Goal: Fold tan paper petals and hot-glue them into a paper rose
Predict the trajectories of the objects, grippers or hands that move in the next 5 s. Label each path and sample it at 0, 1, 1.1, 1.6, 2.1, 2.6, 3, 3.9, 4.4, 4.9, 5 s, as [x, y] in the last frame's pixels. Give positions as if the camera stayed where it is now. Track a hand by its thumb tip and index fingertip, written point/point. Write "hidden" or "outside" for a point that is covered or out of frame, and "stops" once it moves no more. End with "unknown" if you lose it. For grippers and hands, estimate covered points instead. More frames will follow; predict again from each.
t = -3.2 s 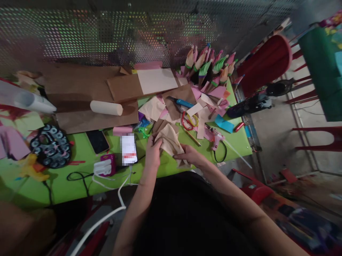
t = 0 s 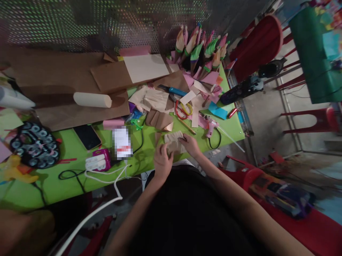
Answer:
left hand: [171, 152]/[169, 143] [175, 154]/[176, 151] [174, 152]/[175, 151] [171, 148]/[171, 146] [173, 152]/[174, 148] [172, 146]/[171, 145] [174, 150]/[174, 146] [173, 147]/[172, 146] [172, 142]/[173, 141] [164, 141]/[156, 136] [161, 139]/[152, 133]
right hand: [179, 139]/[182, 143] [186, 148]/[184, 149] [186, 147]/[184, 148] [185, 145]/[183, 143] [184, 146]/[182, 147] [184, 142]/[182, 142] [183, 146]/[180, 145] [182, 142]/[180, 142] [182, 142]/[179, 142] [178, 141]/[175, 141] [178, 138]/[174, 139]

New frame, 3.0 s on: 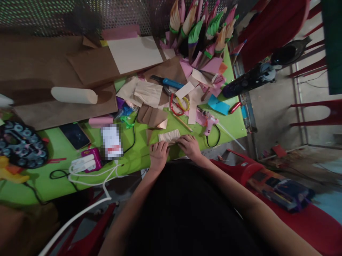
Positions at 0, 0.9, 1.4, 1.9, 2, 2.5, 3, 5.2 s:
tan crumpled paper piece: [170, 137] [170, 138] [172, 139] [167, 139] [166, 138] [160, 135] [160, 142] hidden
small brown paper cone: [149, 135] [149, 135] [149, 135] [149, 137] [151, 137] [151, 139] [159, 143] [163, 145]
left hand: [169, 148]/[169, 144] [167, 145]/[167, 144] [166, 141]/[168, 140] [157, 140]/[149, 134] [155, 138]/[144, 130] [153, 142]/[151, 135] [160, 146]/[161, 141] [167, 145]/[165, 142]
right hand: [178, 144]/[175, 143] [177, 140]/[176, 140] [177, 140]/[174, 140] [172, 140]/[169, 140] [172, 138]/[167, 138] [168, 136]/[163, 136] [164, 145]/[158, 146] [166, 158]/[160, 154]

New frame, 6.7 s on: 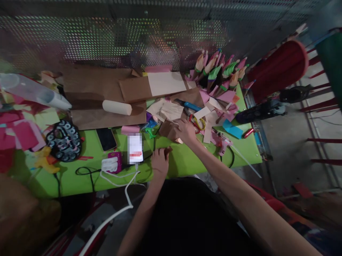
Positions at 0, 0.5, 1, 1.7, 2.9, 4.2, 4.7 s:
tan crumpled paper piece: [172, 111] [174, 117] [185, 158] [185, 157] [185, 155] [180, 156] [180, 157]
small brown paper cone: [167, 151] [166, 149] [166, 149] [166, 149] [166, 149] [172, 153] [175, 156]
left hand: [166, 154]/[165, 151] [165, 151]/[161, 143] [179, 172]/[185, 168] [177, 162]/[178, 159] [179, 158]/[180, 158] [173, 156]/[174, 149] [179, 159]/[179, 155]
right hand: [176, 128]/[172, 123] [179, 123]/[177, 123] [192, 169]/[187, 167] [192, 156]/[190, 156] [190, 155]/[188, 154] [182, 156]/[173, 156] [182, 159]/[176, 159]

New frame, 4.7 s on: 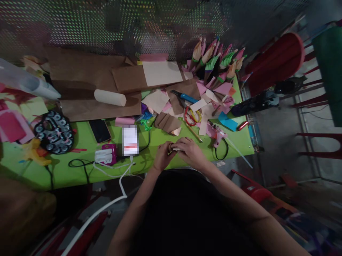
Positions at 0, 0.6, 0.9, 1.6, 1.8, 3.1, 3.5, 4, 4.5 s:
small brown paper cone: [170, 149] [171, 149] [174, 149] [173, 147] [173, 146] [176, 146] [177, 143] stops
left hand: [174, 151]/[174, 147] [176, 150]/[174, 150] [178, 151]/[175, 150] [178, 149]/[177, 147] [179, 148]/[177, 146] [182, 149]/[177, 149] [185, 147]/[180, 146] [179, 147]/[179, 143] [179, 146]/[180, 142]
right hand: [177, 150]/[171, 150] [177, 148]/[171, 146] [178, 145]/[175, 146] [181, 149]/[177, 145] [184, 148]/[180, 146] [181, 152]/[175, 145] [183, 151]/[177, 143] [184, 143]/[182, 144] [184, 142]/[183, 145]

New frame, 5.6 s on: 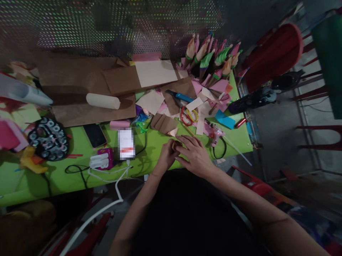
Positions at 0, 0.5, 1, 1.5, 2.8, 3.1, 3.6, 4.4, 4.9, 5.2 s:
small brown paper cone: [175, 146] [174, 145] [172, 145] [171, 145] [174, 146] [175, 146] [173, 147] [169, 147] [158, 145] [156, 144]
left hand: [180, 150]/[178, 148] [181, 149]/[177, 147] [179, 147]/[176, 144] [178, 148]/[176, 143] [178, 148]/[177, 144] [181, 152]/[179, 141] [177, 152]/[176, 145] [176, 151]/[175, 145] [168, 147]/[167, 145] [163, 146]/[161, 145]
right hand: [178, 157]/[173, 151] [180, 153]/[174, 146] [181, 154]/[173, 144] [179, 155]/[173, 148] [181, 150]/[178, 147] [180, 152]/[177, 149] [176, 154]/[173, 151] [174, 153]/[169, 149] [167, 150]/[162, 144] [162, 126]/[158, 122]

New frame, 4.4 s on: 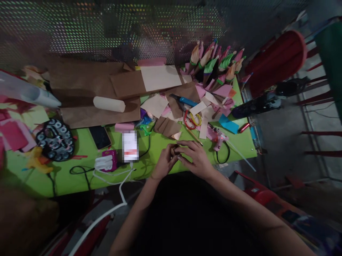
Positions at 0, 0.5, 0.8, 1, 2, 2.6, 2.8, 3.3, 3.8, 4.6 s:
small brown paper cone: [174, 151] [163, 149] [160, 147] [161, 148] hidden [164, 153] [164, 153] [164, 153] hidden hidden
tan paper sheet: [156, 105] [156, 105] [156, 105] [156, 105] [173, 142] [181, 144] [187, 149] [180, 147] [184, 144] [185, 151]
left hand: [180, 155]/[178, 148] [172, 150]/[170, 148] [166, 149]/[164, 148] [165, 152]/[162, 148] [171, 142]/[170, 139] [179, 152]/[176, 137] [180, 151]/[182, 139] [173, 142]/[172, 145] [176, 149]/[175, 139] [177, 151]/[179, 148]
right hand: [178, 157]/[173, 153] [171, 153]/[166, 147] [166, 130]/[162, 125] [157, 121]/[155, 116] [181, 149]/[181, 147] [186, 146]/[188, 147] [189, 149]/[191, 149] [194, 145]/[192, 137] [190, 149]/[188, 140] [186, 148]/[186, 148]

